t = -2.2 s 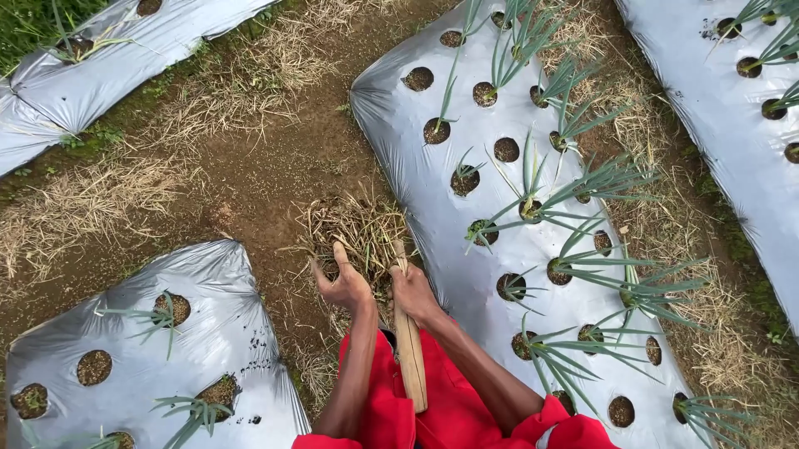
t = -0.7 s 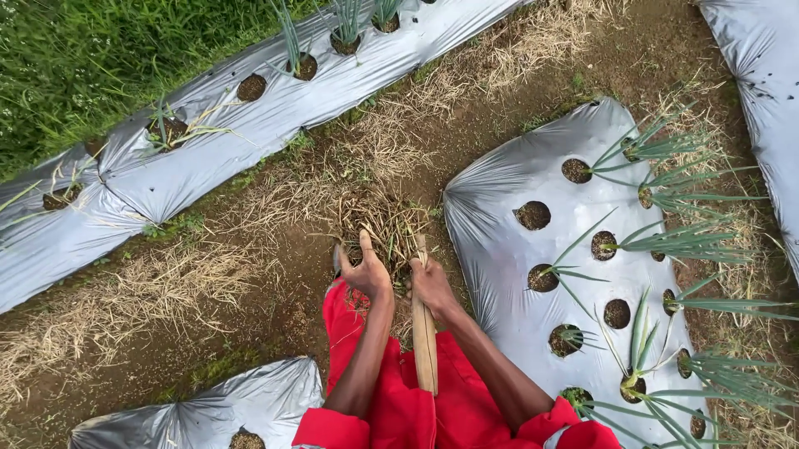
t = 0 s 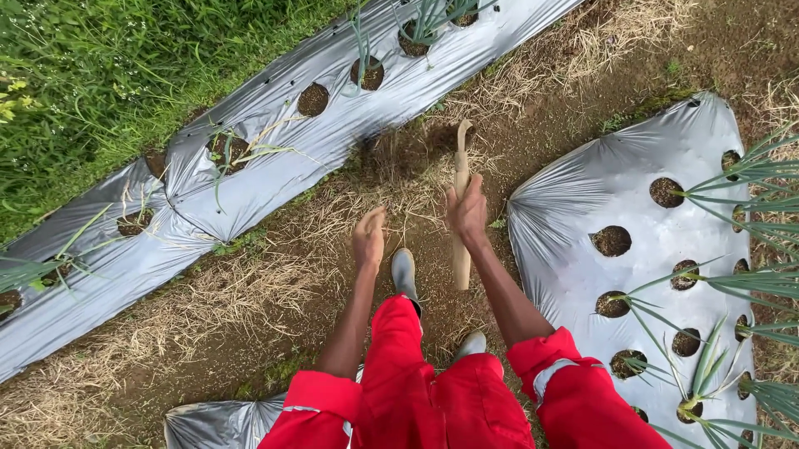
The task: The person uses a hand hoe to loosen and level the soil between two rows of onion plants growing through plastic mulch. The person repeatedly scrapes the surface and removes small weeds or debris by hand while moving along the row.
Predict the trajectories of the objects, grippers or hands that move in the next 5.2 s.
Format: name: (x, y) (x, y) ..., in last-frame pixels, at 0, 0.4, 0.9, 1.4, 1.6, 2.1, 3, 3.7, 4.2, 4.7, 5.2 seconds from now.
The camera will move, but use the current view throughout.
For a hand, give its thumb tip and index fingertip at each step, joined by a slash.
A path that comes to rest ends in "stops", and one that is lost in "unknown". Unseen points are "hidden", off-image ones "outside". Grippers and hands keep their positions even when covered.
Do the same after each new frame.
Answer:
hand hoe with wooden handle: (462, 187) (471, 195) (487, 264) (508, 263) (509, 263) (505, 259) (498, 285) (568, 430) outside outside outside
left hand: (381, 216)/(383, 210) (412, 265)/(412, 260) (474, 205)/(422, 199) (467, 193)/(446, 170) (466, 190)/(454, 174) (486, 198)/(428, 164) (400, 196)/(403, 199) (573, 356)/(550, 338) outside outside outside
right hand: (450, 189)/(465, 182) (461, 189)/(465, 189) (481, 250)/(473, 257) (501, 248)/(496, 254) (502, 248)/(499, 254) (498, 244)/(493, 251) (495, 274)/(486, 271) (596, 435)/(576, 425) outside outside outside

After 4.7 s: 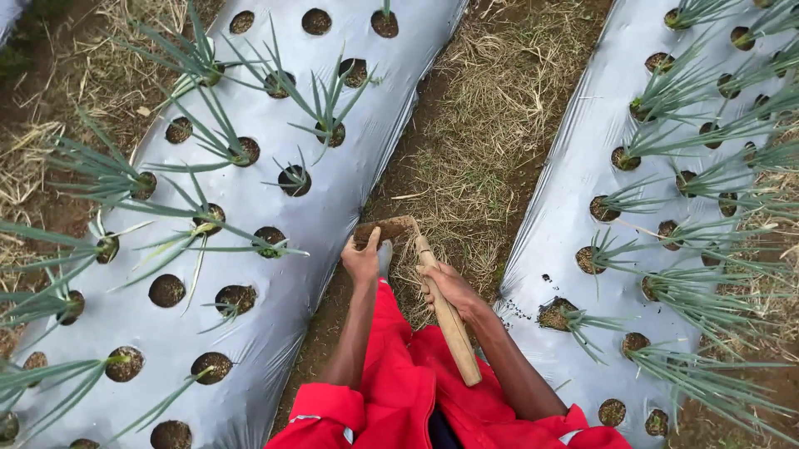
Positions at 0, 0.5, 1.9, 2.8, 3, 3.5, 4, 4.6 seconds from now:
hand hoe with wooden handle: (431, 269) (487, 162) outside outside outside outside (587, 32) (592, 24)
left hand: (376, 232)/(367, 236) (442, 110)/(430, 118) outside outside outside outside outside/(520, 1) outside
right hand: (421, 266)/(418, 271) (483, 137)/(480, 149) outside outside outside outside/(599, 3) (593, 18)/(591, 35) (592, 26)/(582, 39)

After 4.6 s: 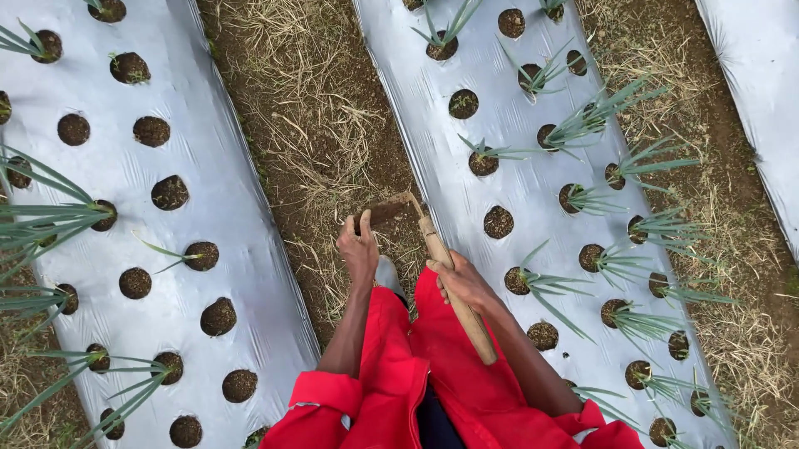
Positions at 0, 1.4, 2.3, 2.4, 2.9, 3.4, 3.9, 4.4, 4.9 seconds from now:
hand hoe with wooden handle: (437, 249) (454, 272) (420, 294) (421, 290) (400, 179) (420, 9) outside outside outside
left hand: (368, 213)/(367, 224) (356, 242)/(371, 241) (355, 248)/(350, 254) (357, 248)/(349, 253) (340, 129)/(336, 138) outside outside outside outside
right hand: (435, 264)/(432, 265) (449, 286)/(446, 285) (414, 309)/(414, 310) (417, 305)/(415, 305) (393, 182)/(390, 186) (408, 0)/(410, 18) outside outside outside

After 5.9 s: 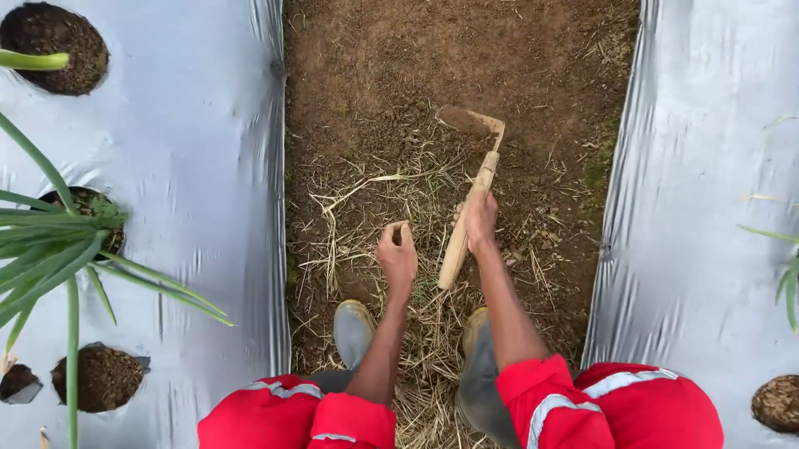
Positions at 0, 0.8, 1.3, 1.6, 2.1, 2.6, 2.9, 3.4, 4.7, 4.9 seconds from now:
hand hoe with wooden handle: (479, 187) (452, 196) (459, 199) (470, 174) (454, 163) (439, 196) (438, 193) (502, 173) (500, 200) (501, 200)
left hand: (409, 228)/(411, 226) (388, 191)/(388, 183) (392, 184)/(394, 173) (408, 185)/(403, 169) (411, 190)/(408, 176) (411, 200)/(415, 190) (410, 199)/(414, 191) (401, 187)/(408, 179) (451, 173)/(441, 152) (446, 170)/(438, 154)
right hand: (478, 183)/(467, 194) (448, 203)/(444, 201) (455, 209)/(454, 211) (463, 178)/(456, 187) (448, 170)/(442, 173) (434, 207)/(435, 210) (432, 203)/(435, 206) (494, 172)/(489, 179) (493, 205)/(487, 212) (495, 203)/(488, 212)

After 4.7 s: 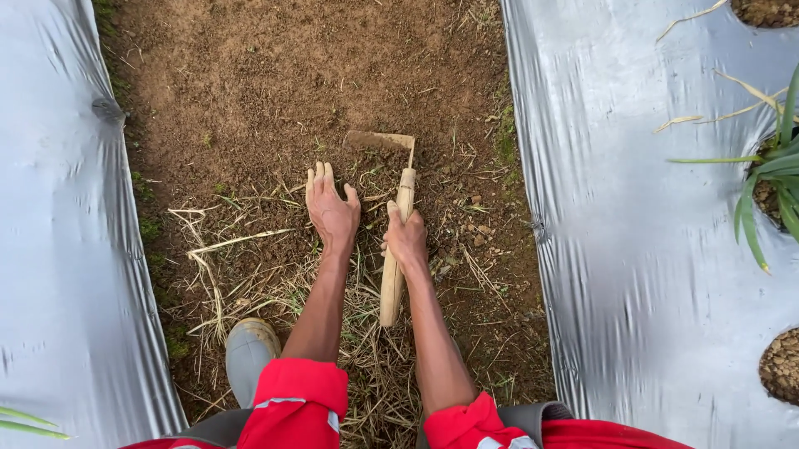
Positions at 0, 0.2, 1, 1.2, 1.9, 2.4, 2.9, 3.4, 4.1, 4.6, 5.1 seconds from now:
hand hoe with wooden handle: (404, 203) (404, 203) (349, 201) (355, 181) (366, 219) (355, 227) (340, 197) (382, 238) (416, 267) (473, 190) (458, 245)
left hand: (346, 186)/(328, 164) (341, 184)/(327, 168) (300, 181)/(288, 166) (304, 191)/(303, 181) (289, 185)/(288, 179) (291, 179)/(282, 164) (315, 196)/(316, 187) (312, 185)/(311, 168) (383, 187)/(388, 171) (408, 208)/(412, 199) (399, 196)/(399, 179)
right hand: (396, 210)/(396, 221) (396, 207)/(396, 220) (336, 217)/(346, 211) (335, 188)/(342, 195) (353, 232)/(358, 236) (339, 239)/(347, 244) (324, 203)/(333, 214) (364, 244)/(374, 252) (407, 274)/(408, 278) (464, 199)/(464, 203) (447, 246)/(445, 256)

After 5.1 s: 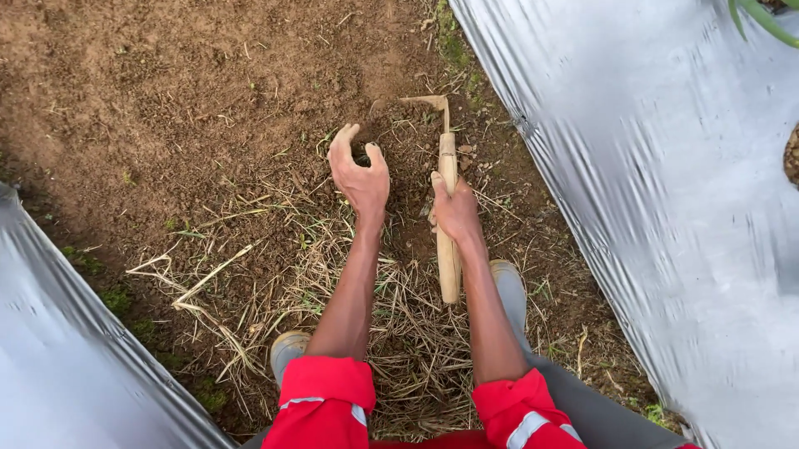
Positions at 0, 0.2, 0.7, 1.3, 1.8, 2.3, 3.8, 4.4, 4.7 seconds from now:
hand hoe with wooden handle: (447, 172) (442, 206) (469, 140) (455, 215) (487, 161) (455, 160) (458, 184) (461, 228) (486, 212)
left hand: (365, 147)/(358, 128) (388, 121)/(384, 108) (407, 150)/(410, 139) (408, 132)/(404, 117) (414, 162)/(412, 146) (413, 162)/(413, 151) (409, 166)/(411, 158) (402, 138)/(399, 129) (416, 173)/(417, 159)
right hand: (437, 178)/(438, 190) (433, 214)/(431, 223) (456, 150)/(457, 156) (448, 224)/(446, 227) (473, 171)/(471, 176) (449, 168)/(455, 177) (462, 194)/(461, 198) (453, 243)/(452, 245) (477, 226)/(480, 222)

